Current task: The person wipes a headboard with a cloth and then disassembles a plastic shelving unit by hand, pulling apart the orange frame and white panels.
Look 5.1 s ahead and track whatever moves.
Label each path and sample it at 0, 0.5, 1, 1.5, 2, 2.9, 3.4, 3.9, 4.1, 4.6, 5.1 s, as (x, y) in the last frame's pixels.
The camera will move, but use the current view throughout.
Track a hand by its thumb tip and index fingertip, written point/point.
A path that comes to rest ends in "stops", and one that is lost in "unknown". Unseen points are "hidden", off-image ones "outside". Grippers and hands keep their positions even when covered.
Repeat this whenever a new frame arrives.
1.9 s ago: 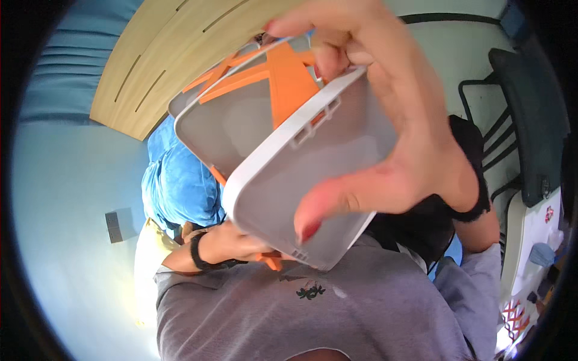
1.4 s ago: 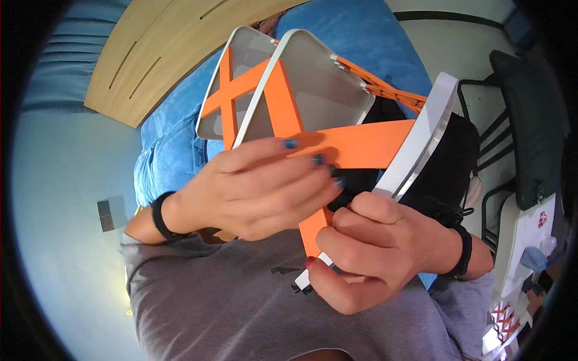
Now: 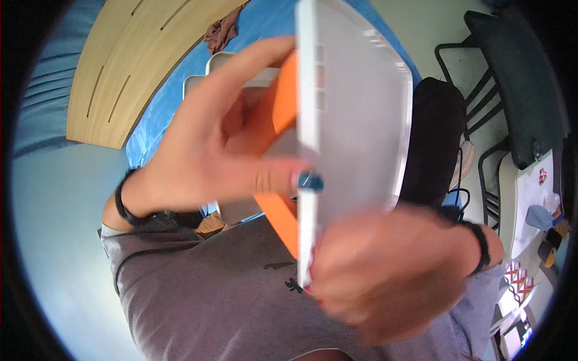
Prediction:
white and orange plastic shelving unit: (257, 135) (243, 142) (247, 159) (294, 150) (334, 133) (289, 151) (256, 166) (276, 158) (265, 153) (213, 158) (160, 198)
white plastic shelf panel: (352, 135) (338, 199) (341, 202) (387, 150) (403, 193) (294, 169) (341, 187) (368, 198) (355, 169) (302, 161) (264, 151)
left hand: (305, 177)/(311, 73) (301, 206)/(277, 202) (322, 197)/(327, 170) (360, 146)/(358, 63) (335, 264)/(336, 195) (168, 229)/(158, 178) (253, 167)/(260, 134) (257, 175)/(263, 127) (266, 184)/(263, 124) (213, 166)/(223, 126) (158, 148)/(164, 129)
right hand: (341, 290)/(328, 278) (275, 124)/(300, 116) (322, 119)/(335, 107) (338, 291)/(323, 272) (351, 296)/(340, 277) (382, 74)/(391, 95) (324, 80)/(332, 46) (325, 129)/(329, 111) (414, 94)/(416, 62) (411, 119)/(385, 125) (365, 77)/(342, 107)

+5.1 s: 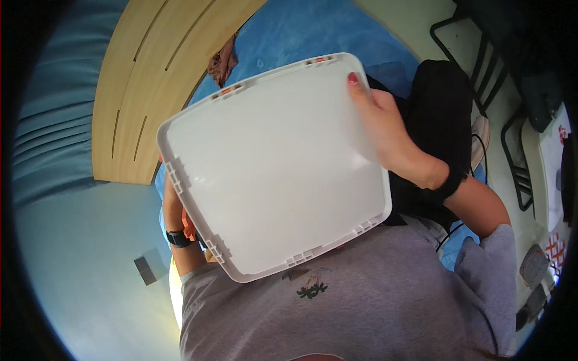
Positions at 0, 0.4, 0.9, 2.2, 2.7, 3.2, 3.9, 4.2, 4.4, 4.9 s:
white and orange plastic shelving unit: (188, 221) (215, 268) (180, 128) (254, 162) (258, 178) (254, 177) (229, 199) (211, 183) (212, 176) (226, 162)
white plastic shelf panel: (275, 167) (274, 187) (268, 129) (337, 135) (366, 151) (346, 144) (258, 150) (261, 146) (268, 135) (304, 139)
left hand: (182, 178)/(186, 161) (180, 172)/(183, 159) (201, 185)/(197, 175) (338, 230)/(339, 224) (365, 242)/(358, 239) (358, 239)/(355, 232) (194, 161)/(191, 148) (296, 227)/(238, 197) (305, 200)/(260, 169) (292, 164)/(281, 167)
right hand: (353, 78)/(342, 112) (305, 86)/(319, 124) (233, 75)/(258, 58) (343, 214)/(363, 198) (368, 262)/(367, 251) (365, 252)/(373, 252) (354, 228)/(369, 226) (343, 226)/(366, 228) (327, 219)/(358, 222) (347, 231)/(371, 239)

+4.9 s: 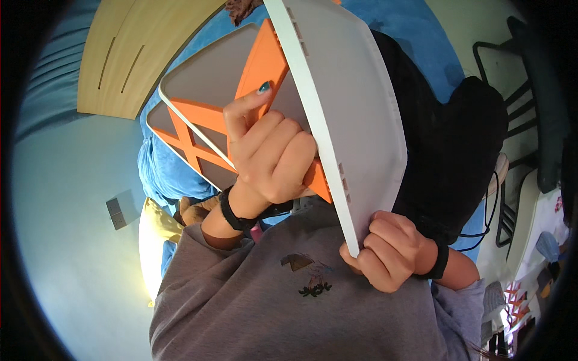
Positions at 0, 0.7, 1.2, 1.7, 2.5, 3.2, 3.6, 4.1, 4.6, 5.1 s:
white and orange plastic shelving unit: (221, 117) (250, 84) (259, 82) (242, 91) (422, 27) (492, 84) (473, 84) (476, 73) (484, 122) (482, 106)
white plastic shelf panel: (348, 117) (493, 103) outside outside stops
left hand: (313, 141)/(298, 143) (259, 133)/(252, 149) (262, 152)/(260, 169) (132, 94)/(147, 94) unknown
right hand: (353, 237)/(377, 253) (508, 175)/(509, 176) (442, 23)/(448, 23) (357, 126)/(363, 87) (508, 198)/(543, 116) (508, 201)/(515, 179) (504, 171)/(503, 161) (517, 170)/(511, 147) (468, 257)/(478, 243) (448, 213)/(484, 199)

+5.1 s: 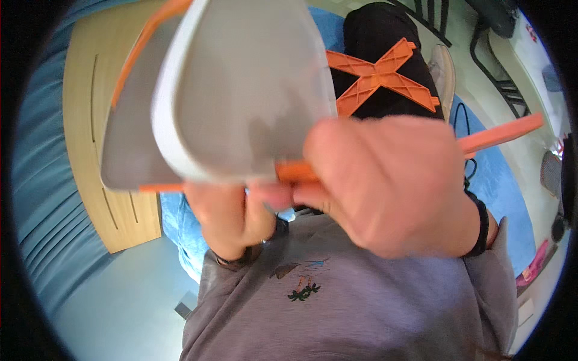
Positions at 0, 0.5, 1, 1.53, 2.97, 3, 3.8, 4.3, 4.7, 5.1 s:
white and orange plastic shelving unit: (253, 99) (253, 147) (261, 148) (265, 110) (226, 129) (227, 128) (230, 131) (237, 134) (238, 142) (241, 165)
left hand: (290, 179)/(275, 152) (323, 259)/(294, 185) (335, 254)/(315, 211) (237, 114)/(244, 93) (267, 179)/(212, 165) (268, 180)/(213, 162) (276, 205)/(220, 146) (289, 210)/(228, 151) (292, 228)/(237, 175) (252, 204)/(250, 206)
right hand: (305, 197)/(328, 159) (337, 227)/(329, 209) (350, 223)/(348, 204) (368, 196)/(370, 179) (267, 125)/(238, 117) (268, 124)/(243, 116) (272, 133)/(262, 132) (282, 135)/(275, 134) (285, 146)/(281, 140) (285, 177)/(288, 184)

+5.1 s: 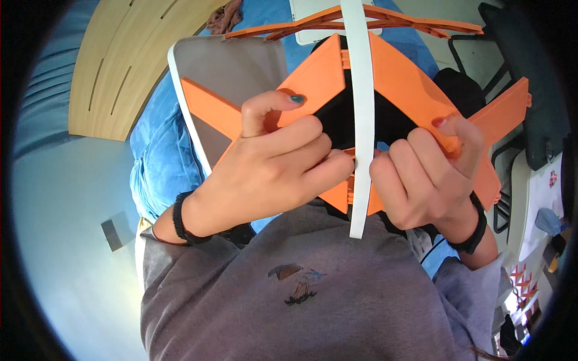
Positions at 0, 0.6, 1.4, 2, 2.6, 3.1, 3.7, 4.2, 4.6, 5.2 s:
white and orange plastic shelving unit: (348, 117) (335, 131) (341, 98) (365, 111) (369, 112) (369, 117) (333, 149) (331, 163) (321, 168) (312, 119)
left hand: (314, 162)/(319, 163) (305, 171)/(300, 135) (330, 247)/(350, 213) (312, 132)/(333, 116) (294, 151)/(307, 153) (352, 92)/(356, 33) (333, 267)/(324, 252) (305, 279)/(313, 262) (178, 177)/(200, 183) (268, 285)/(239, 243)
right hand: (392, 159)/(399, 168) (379, 200)/(385, 203) (361, 208)/(383, 189) (363, 203)/(391, 218) (377, 224)/(416, 236) (384, 215)/(406, 209) (341, 285)/(388, 223) (359, 284)/(403, 251) (405, 198)/(431, 207) (395, 225)/(418, 212)

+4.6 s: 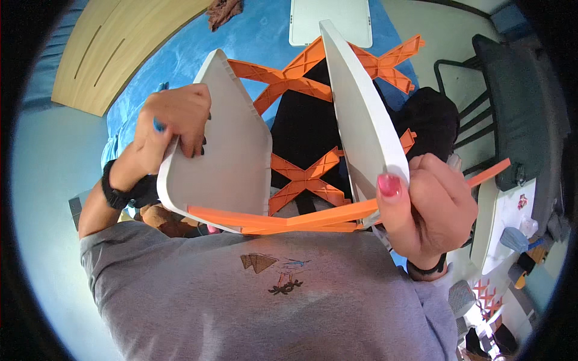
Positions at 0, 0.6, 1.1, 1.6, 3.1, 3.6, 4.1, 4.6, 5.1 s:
white and orange plastic shelving unit: (307, 144) (299, 107) (306, 138) (337, 175) (335, 65) (321, 98) (318, 116) (322, 132) (288, 127)
left hand: (175, 134)/(184, 153) (241, 261)/(214, 218) (305, 66)/(339, 39) (339, 173)/(348, 131) (340, 140)/(346, 109) (298, 182)/(303, 157) (150, 73)/(159, 46) (199, 113)/(200, 113) (180, 125)/(182, 130)
right hand: (378, 180)/(401, 192) (364, 212)/(387, 203) (362, 247)/(376, 240) (360, 256)/(410, 241) (408, 207)/(460, 183) (395, 176)/(430, 182) (423, 187)/(423, 192) (434, 191)/(422, 205) (417, 179)/(420, 180)

